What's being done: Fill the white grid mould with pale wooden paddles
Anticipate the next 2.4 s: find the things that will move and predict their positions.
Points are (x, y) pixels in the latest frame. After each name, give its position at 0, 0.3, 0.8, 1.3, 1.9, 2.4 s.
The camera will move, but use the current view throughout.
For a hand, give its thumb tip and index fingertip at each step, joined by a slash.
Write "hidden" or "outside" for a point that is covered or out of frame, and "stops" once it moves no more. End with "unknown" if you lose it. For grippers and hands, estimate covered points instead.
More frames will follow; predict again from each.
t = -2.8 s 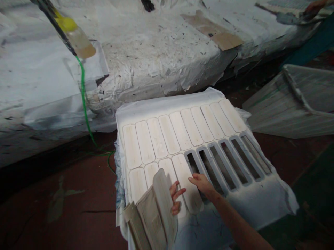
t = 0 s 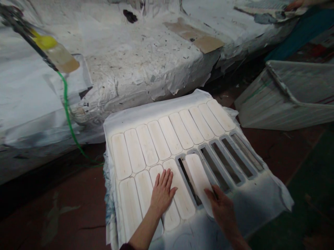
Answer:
pale paddle with beige flap: (201, 184) (204, 186) (194, 179) stops
left hand: (175, 187)/(173, 173) (177, 185)/(174, 172) (185, 184)/(179, 167) (186, 181)/(182, 166) (189, 180)/(187, 167) unknown
right hand: (205, 189)/(208, 194) (206, 187)/(209, 194) (195, 179)/(197, 182) (194, 179)/(192, 180) (193, 180)/(196, 179) (200, 211)/(200, 191)

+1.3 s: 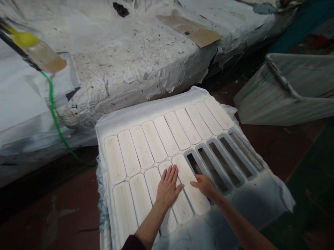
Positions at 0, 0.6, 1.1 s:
right hand: (191, 182)/(189, 183) (190, 183)/(193, 181) (197, 216)/(197, 195)

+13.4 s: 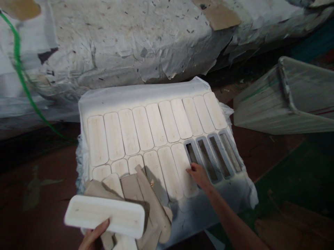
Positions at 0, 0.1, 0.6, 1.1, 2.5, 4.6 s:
pale paddle with beige flap: hidden (104, 217) (106, 215) (137, 207) (179, 225) (202, 166)
right hand: (188, 169)/(191, 173) (188, 169)/(191, 173) (188, 170)/(189, 171) (176, 174)/(179, 175) (217, 212)/(210, 216) (204, 164)/(210, 168)

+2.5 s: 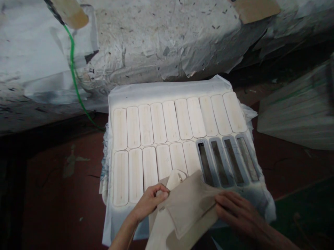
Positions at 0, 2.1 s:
pale paddle with beige flap: (184, 212) (212, 167)
right hand: (223, 210)/(215, 211) (215, 165)/(221, 170)

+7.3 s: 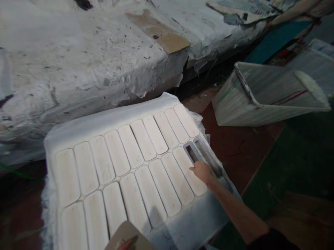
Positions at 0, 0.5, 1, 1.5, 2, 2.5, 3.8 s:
pale paddle with beige flap: hidden (171, 244) (200, 217) (260, 181) (233, 168) (210, 163) (205, 164)
right hand: (194, 168)/(198, 169) (176, 211)/(166, 206) (223, 215)/(230, 225) (266, 187)/(266, 192) (237, 171)/(240, 181) (209, 159)/(214, 164) (203, 158)/(206, 160)

